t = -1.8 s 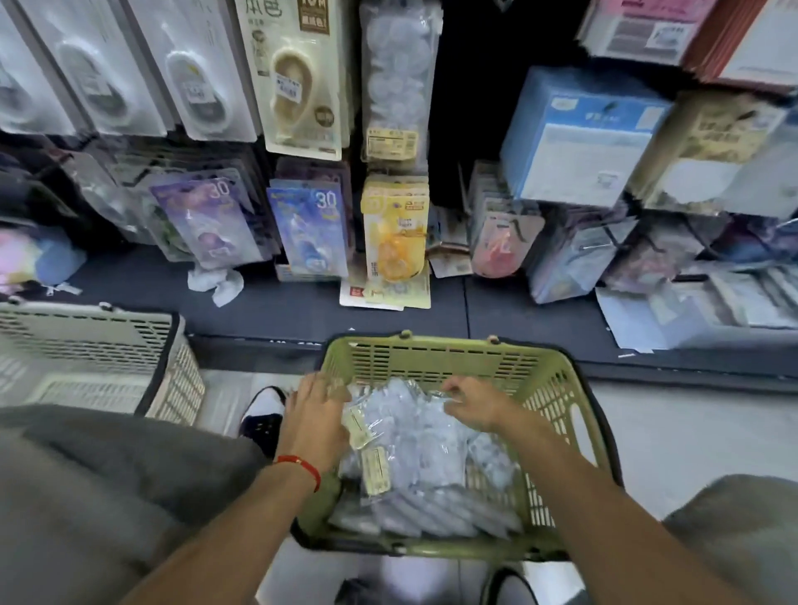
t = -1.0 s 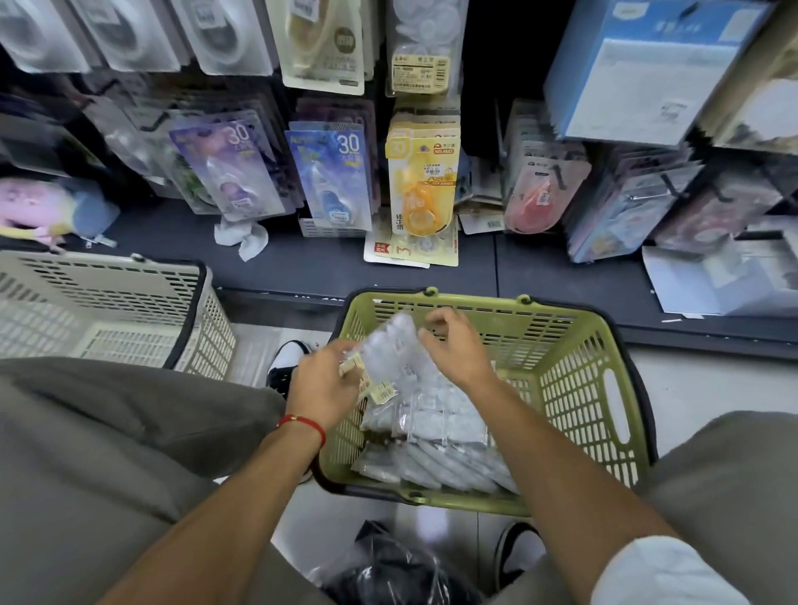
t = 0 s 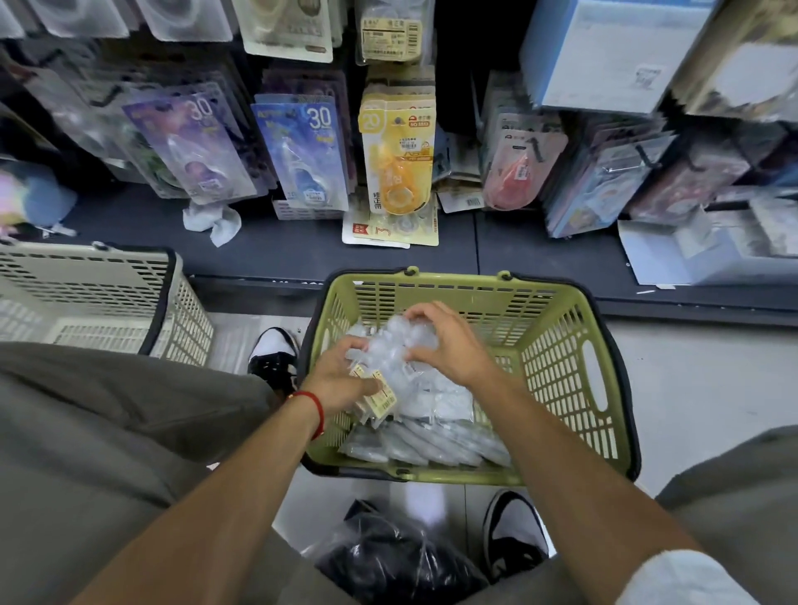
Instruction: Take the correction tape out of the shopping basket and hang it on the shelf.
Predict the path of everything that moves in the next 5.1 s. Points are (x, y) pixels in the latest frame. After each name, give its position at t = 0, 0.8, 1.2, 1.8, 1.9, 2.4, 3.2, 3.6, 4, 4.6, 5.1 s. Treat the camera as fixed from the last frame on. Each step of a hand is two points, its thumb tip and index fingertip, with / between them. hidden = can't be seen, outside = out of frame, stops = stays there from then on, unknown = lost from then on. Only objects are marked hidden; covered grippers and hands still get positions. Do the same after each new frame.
bunch of clear correction tape packs: (389, 362) (353, 332) (375, 291) (357, 62) (323, 42) outside (284, 17) (248, 23) (252, 20) (312, 35) (368, 44)
clear correction tape pack: hidden (444, 365) (430, 285) (422, 24) outside outside hidden hidden hidden hidden hidden
clear correction tape pack: hidden hidden hidden hidden hidden hidden (385, 50) (407, 42) (415, 37) (399, 13) (399, 13)
left hand: (382, 390)/(376, 354) (351, 358)/(331, 336) (386, 318)/(368, 293) (371, 53)/outside (342, 37)/outside outside outside outside outside outside outside
right hand: (403, 353)/(407, 319) (451, 379)/(456, 356) (427, 291)/(430, 274) (410, 20)/(429, 17) outside outside outside outside outside (398, 5)/outside outside

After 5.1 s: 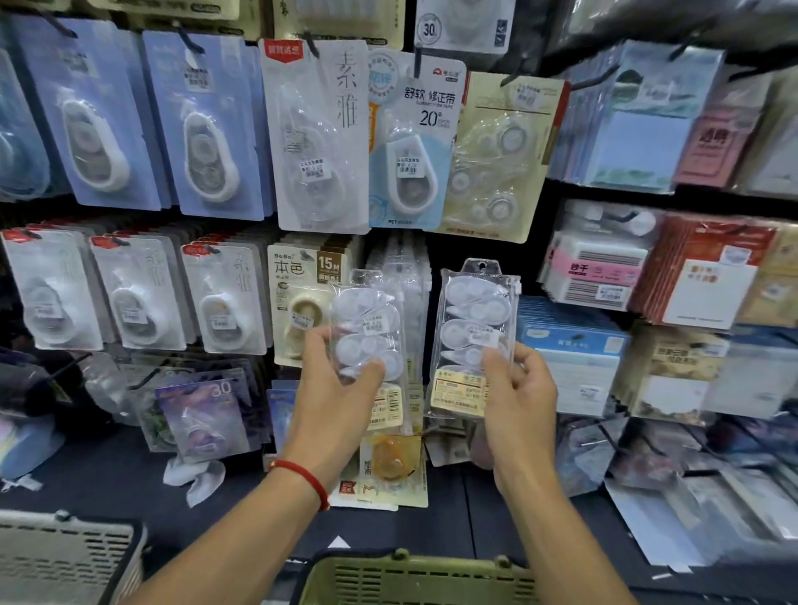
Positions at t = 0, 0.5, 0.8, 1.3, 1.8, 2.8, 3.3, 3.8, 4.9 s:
bunch of clear correction tape packs: (369, 347) (393, 353) (446, 344) (479, 342) (459, 327) stops
clear correction tape pack: (473, 339) (473, 302) hidden hidden hidden hidden hidden hidden hidden
left hand: (378, 360)/(358, 336) (389, 372)/(386, 338) (411, 394)/(404, 337) (434, 408)/(442, 352) (404, 410)/(414, 350) outside outside outside outside
right hand: (491, 346)/(489, 345) (457, 361)/(456, 354) (468, 357)/(457, 376) (506, 350)/(487, 368) (488, 369)/(499, 348) outside outside outside outside

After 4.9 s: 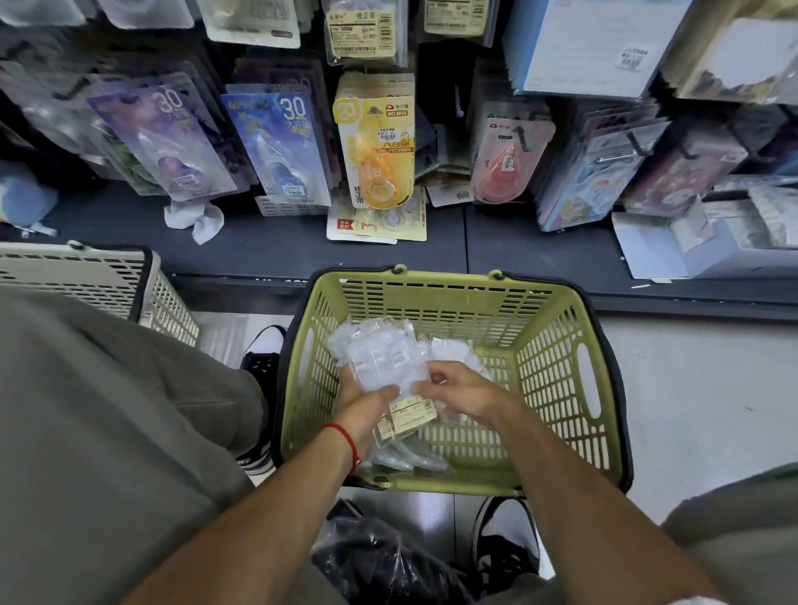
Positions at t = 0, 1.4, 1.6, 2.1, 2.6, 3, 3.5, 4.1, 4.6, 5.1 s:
stack of clear correction tape packs: (389, 374) (376, 264) (365, 159) outside outside outside outside outside outside outside
left hand: (400, 386)/(378, 361) (364, 283)/(364, 257) (362, 157)/(346, 113) outside outside outside outside outside outside outside
right hand: (411, 385)/(407, 383) (385, 276)/(443, 163) (391, 151)/(418, 121) outside outside outside outside outside outside outside

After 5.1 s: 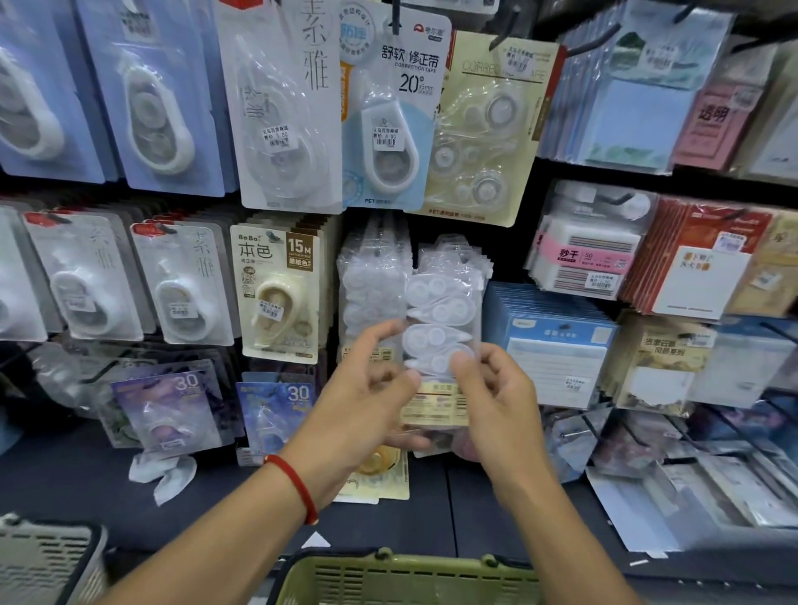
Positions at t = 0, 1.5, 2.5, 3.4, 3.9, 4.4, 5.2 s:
stack of clear correction tape packs: (440, 343) (441, 311) (441, 311) (441, 311) (441, 311) (441, 311) hidden
bundle of clear correction tape packs: hidden hidden outside outside outside (423, 434) (336, 343)
left hand: (418, 376)/(416, 323) (374, 377)/(390, 329) (329, 494)/(359, 456) outside outside (428, 405)/(382, 378) (347, 334)/(327, 329)
right hand: (456, 351)/(448, 364) (460, 364)/(465, 324) (448, 512)/(433, 503) outside outside (436, 400)/(438, 389) (463, 315)/(468, 306)

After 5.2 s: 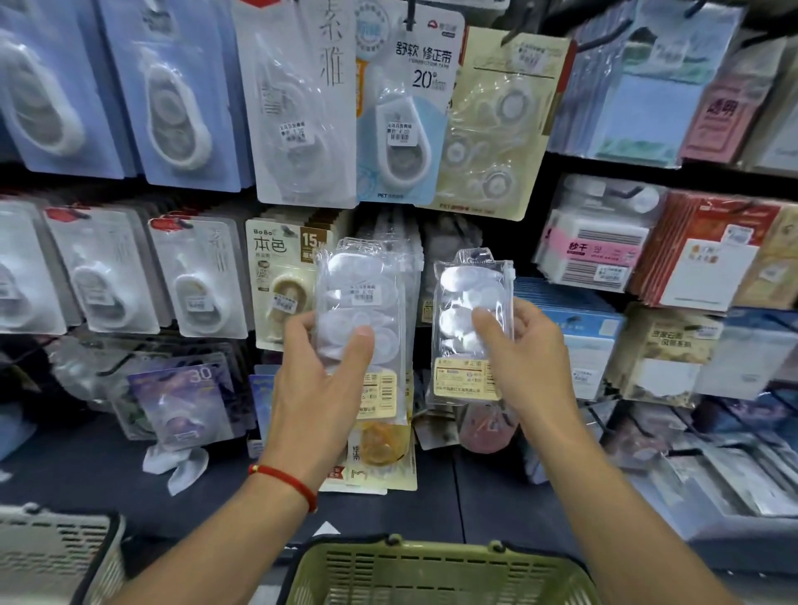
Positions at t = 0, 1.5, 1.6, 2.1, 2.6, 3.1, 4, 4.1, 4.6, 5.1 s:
bundle of clear correction tape packs: (359, 331) (363, 345) (363, 343) (371, 340) (370, 341) (427, 341) (455, 282) stops
clear correction tape pack: hidden hidden hidden (439, 345) (477, 331) hidden hidden hidden hidden hidden
left hand: (363, 325)/(343, 320) (345, 313)/(344, 321) (346, 314)/(345, 320) (384, 330)/(359, 328) (367, 343)/(352, 323) (404, 369)/(402, 322) (380, 375)/(408, 307) (377, 381)/(407, 307) (366, 400)/(395, 344) outside
right hand: (474, 307)/(479, 298) (498, 331)/(499, 332) (485, 341)/(510, 330) (452, 344)/(447, 356) (493, 316)/(478, 321) (442, 348)/(440, 348) (449, 348)/(445, 296) (449, 340)/(440, 286) (457, 374)/(441, 341) outside

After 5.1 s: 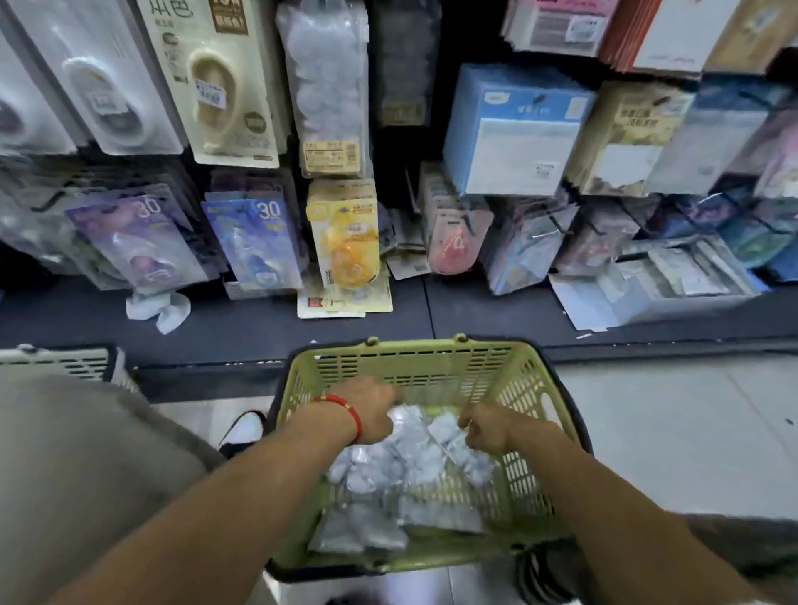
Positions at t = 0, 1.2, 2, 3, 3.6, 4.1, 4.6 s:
handful of clear correction tape packs: (393, 449) (376, 443) (376, 437) (364, 439) (352, 436) (346, 433) (344, 432)
clear correction tape pack: (440, 514) (440, 514) (440, 514) (456, 462) hidden hidden hidden
clear correction tape pack: hidden hidden (418, 442) (418, 442) (418, 442) (418, 442) (422, 426)
left hand: (386, 414)/(399, 395) (351, 447)/(340, 435) (364, 448)/(377, 447) (369, 448)/(346, 426) (373, 462)/(339, 431) (370, 462)/(333, 427) (366, 462)/(332, 434)
right hand: (470, 437)/(465, 423) (421, 455)/(432, 430) (442, 425)/(426, 407) (476, 453)/(469, 470) (435, 475)/(419, 427) (434, 497)/(403, 422) (423, 460)/(413, 433)

